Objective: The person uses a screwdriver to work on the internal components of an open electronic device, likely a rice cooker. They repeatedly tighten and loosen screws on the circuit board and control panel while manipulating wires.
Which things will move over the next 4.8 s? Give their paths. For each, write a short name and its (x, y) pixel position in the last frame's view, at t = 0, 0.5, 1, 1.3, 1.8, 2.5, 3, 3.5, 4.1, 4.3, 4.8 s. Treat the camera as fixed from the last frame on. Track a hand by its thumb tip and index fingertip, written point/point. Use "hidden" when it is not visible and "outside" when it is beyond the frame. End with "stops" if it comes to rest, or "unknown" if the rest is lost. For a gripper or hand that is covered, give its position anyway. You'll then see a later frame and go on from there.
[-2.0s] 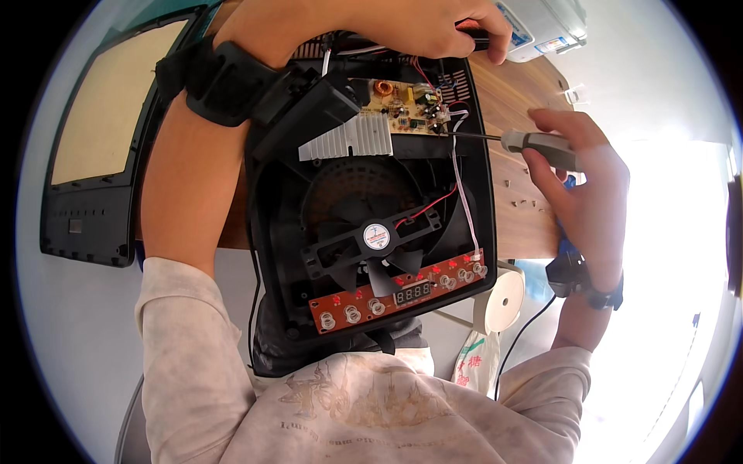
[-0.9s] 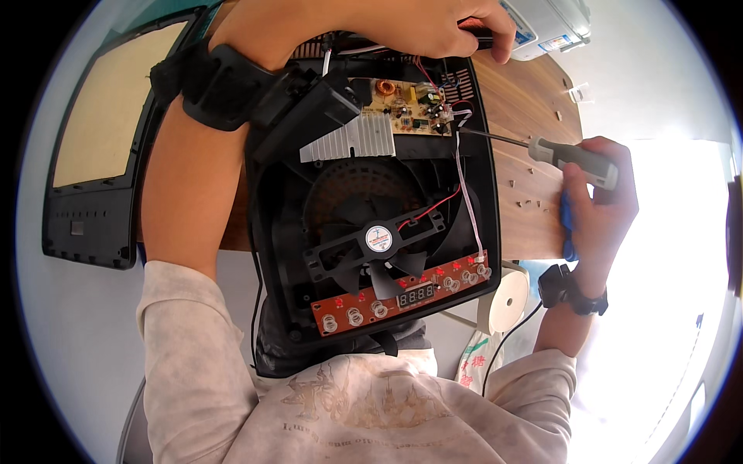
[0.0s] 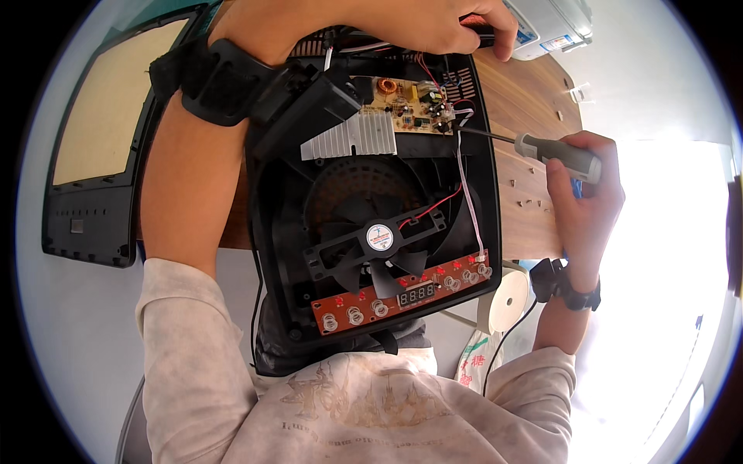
gray-handled screwdriver: (535, 147) (526, 135) (526, 111) (532, 127) (524, 124) (590, 160) (565, 163) (542, 139) (538, 162) (539, 170) (553, 167)
copper induction coil in black frame: (478, 30) (477, 29) (474, 27) (477, 29) (481, 32) (478, 30) (470, 33) (462, 28) stops
left hand: (487, 49)/(502, 47) (489, 43)/(498, 47) (486, 39)/(499, 44) (488, 42)/(501, 47) (492, 46)/(502, 48) (493, 50)/(502, 52) (481, 46)/(497, 48) (463, 43)/(484, 49) (464, 46)/(485, 51) stops
right hand: (552, 161)/(570, 141) (535, 141)/(559, 121) (542, 111)/(570, 83) (554, 123)/(575, 88) (539, 120)/(563, 78) (614, 155)/(622, 157) (589, 167)/(588, 170) (558, 151)/(564, 153) (559, 160)/(546, 174) (560, 168)/(547, 185) (565, 181)/(578, 179)

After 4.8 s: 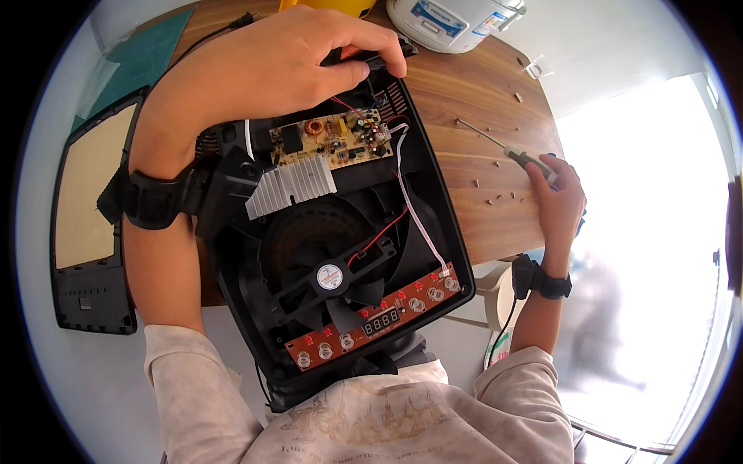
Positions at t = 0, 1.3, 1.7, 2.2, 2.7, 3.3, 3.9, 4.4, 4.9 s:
gray-handled screwdriver: (515, 155) (508, 147) (510, 150) (529, 168) (501, 180) (349, 114) (351, 114) (350, 110) (317, 100)
copper induction coil in black frame: (358, 55) (356, 57) (356, 56) (354, 51) (340, 51) (355, 52) (355, 50) (356, 50) (331, 36)
left hand: (366, 72)/(391, 69) (361, 72)/(385, 67) (364, 72)/(388, 67) (350, 64)/(383, 62) (304, 69)/(348, 31) (349, 78)/(347, 47) (342, 77)/(341, 44) (348, 78)/(341, 48) (323, 66)/(333, 41)
right hand: (530, 166)/(545, 160) (513, 168)/(525, 161) (514, 170)/(528, 164) (539, 181)/(551, 169) (535, 180)/(535, 169) (368, 99)/(397, 90) (372, 94)/(400, 95) (373, 86)/(400, 88) (324, 75)/(364, 55)

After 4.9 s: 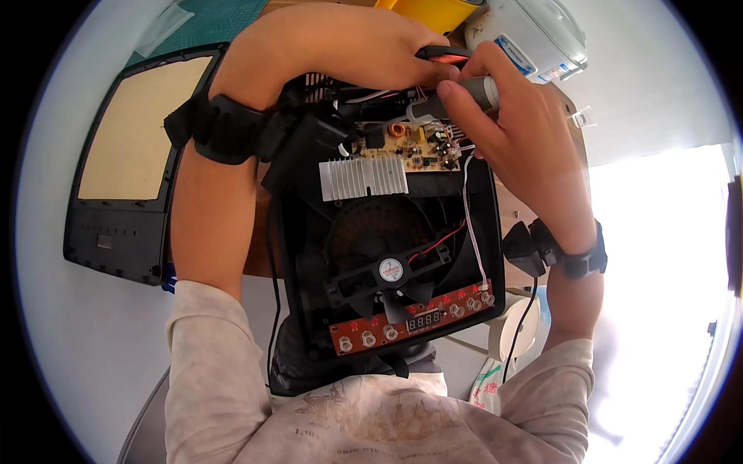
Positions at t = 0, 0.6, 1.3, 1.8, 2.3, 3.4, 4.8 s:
gray-handled screwdriver: (427, 110) (423, 107) (431, 103) (424, 101) (424, 112) (455, 136) (424, 122)
left hand: (436, 81)/(439, 60) (438, 74)/(429, 71) (438, 73)/(439, 65) (436, 78)/(439, 66) (444, 77)/(432, 73) (421, 83)/(431, 50) (420, 84)/(437, 63)
right hand: (443, 91)/(474, 85) (432, 73)/(458, 73) (444, 74)/(481, 68) (439, 81)/(461, 64) (447, 111)/(453, 86) (485, 157)/(466, 126) (460, 138)/(433, 112)

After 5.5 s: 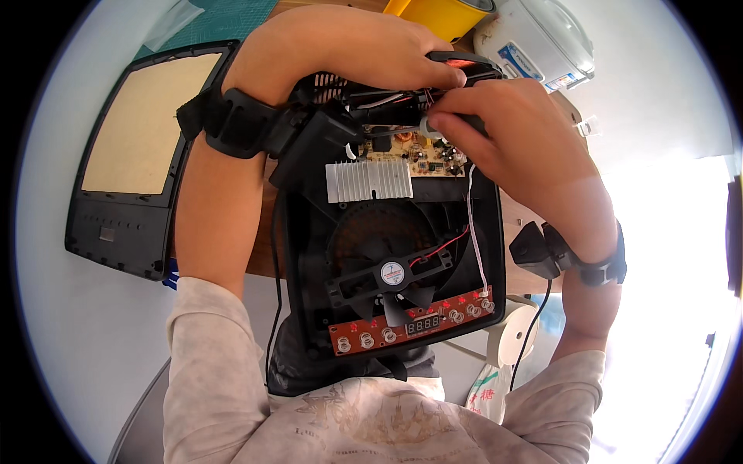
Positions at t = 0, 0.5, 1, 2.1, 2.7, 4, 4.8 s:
gray-handled screwdriver: (432, 125) (424, 120) (420, 115) (439, 112) (448, 94) (441, 102) (439, 105)
copper induction coil in black frame: (457, 63) (453, 60) (441, 55) (386, 82) (396, 76) stops
left hand: (450, 77)/(453, 62) (444, 71)/(445, 65) (430, 72)/(447, 60) (370, 105)/(362, 94) (373, 86)/(362, 101) (370, 98)/(349, 96) (373, 95)/(341, 95)
right hand: (448, 122)/(449, 116) (445, 119)/(439, 111) (453, 115)/(436, 110) (444, 128)/(447, 91) (432, 97)/(476, 86) (445, 83)/(474, 87) (443, 87)/(474, 85)

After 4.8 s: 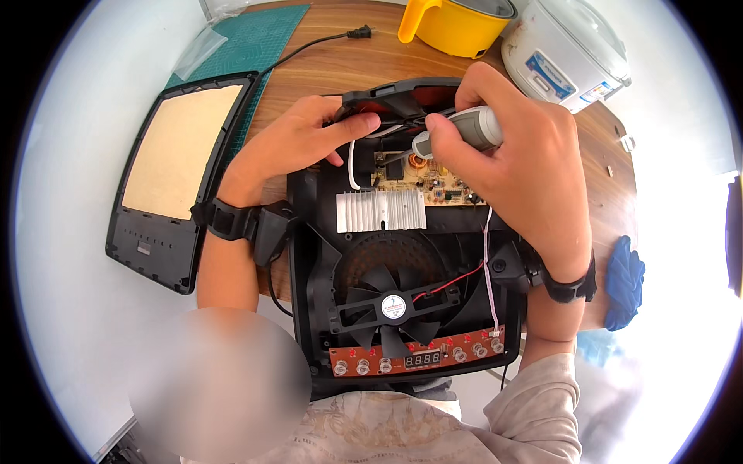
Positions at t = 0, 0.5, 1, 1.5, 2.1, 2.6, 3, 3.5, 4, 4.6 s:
gray-handled screwdriver: (430, 142) (427, 139) (425, 131) (429, 131) (430, 131) (432, 136) (437, 135) (415, 139) (417, 132) (419, 140)
left hand: (378, 126)/(354, 123) (379, 119)/(365, 132) (375, 122)/(355, 129) (378, 119)/(354, 137) (380, 116)/(357, 134) (380, 116)/(361, 131) (384, 115)/(369, 129) (388, 120)/(366, 128) (392, 117)/(376, 127) (389, 119)/(375, 129)
right hand: (433, 121)/(470, 114) (427, 115)/(473, 94) (416, 112)/(454, 83) (427, 115)/(480, 83) (424, 96)/(505, 80) (432, 103)/(483, 74) (448, 98)/(491, 84) (416, 108)/(441, 86) (419, 100)/(439, 76) (440, 127)/(447, 102)

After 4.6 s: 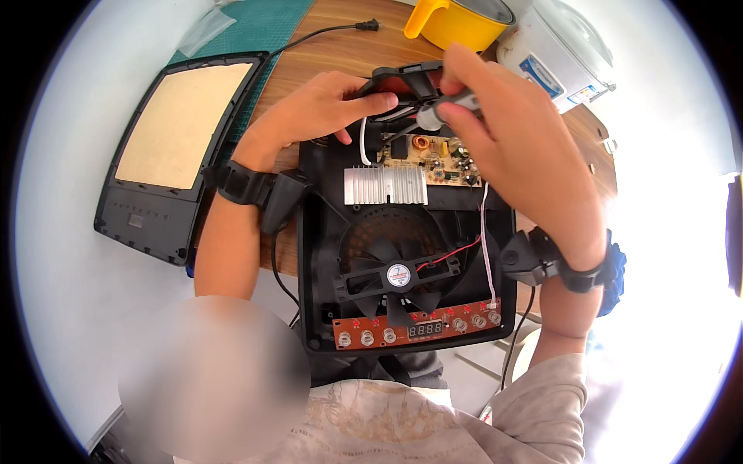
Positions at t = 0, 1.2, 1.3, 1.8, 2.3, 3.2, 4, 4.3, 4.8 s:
gray-handled screwdriver: (433, 115) (462, 141) (460, 139) (462, 142) (454, 146) (402, 138) (432, 123) (435, 124) (459, 131)
right hand: (452, 105)/(460, 84) (500, 152)/(494, 124) (498, 153)/(492, 125) (493, 152)/(496, 127) (487, 160)/(485, 130) (408, 132)/(422, 116) (467, 125)/(454, 111) (487, 126)/(472, 125) (478, 132)/(485, 122)

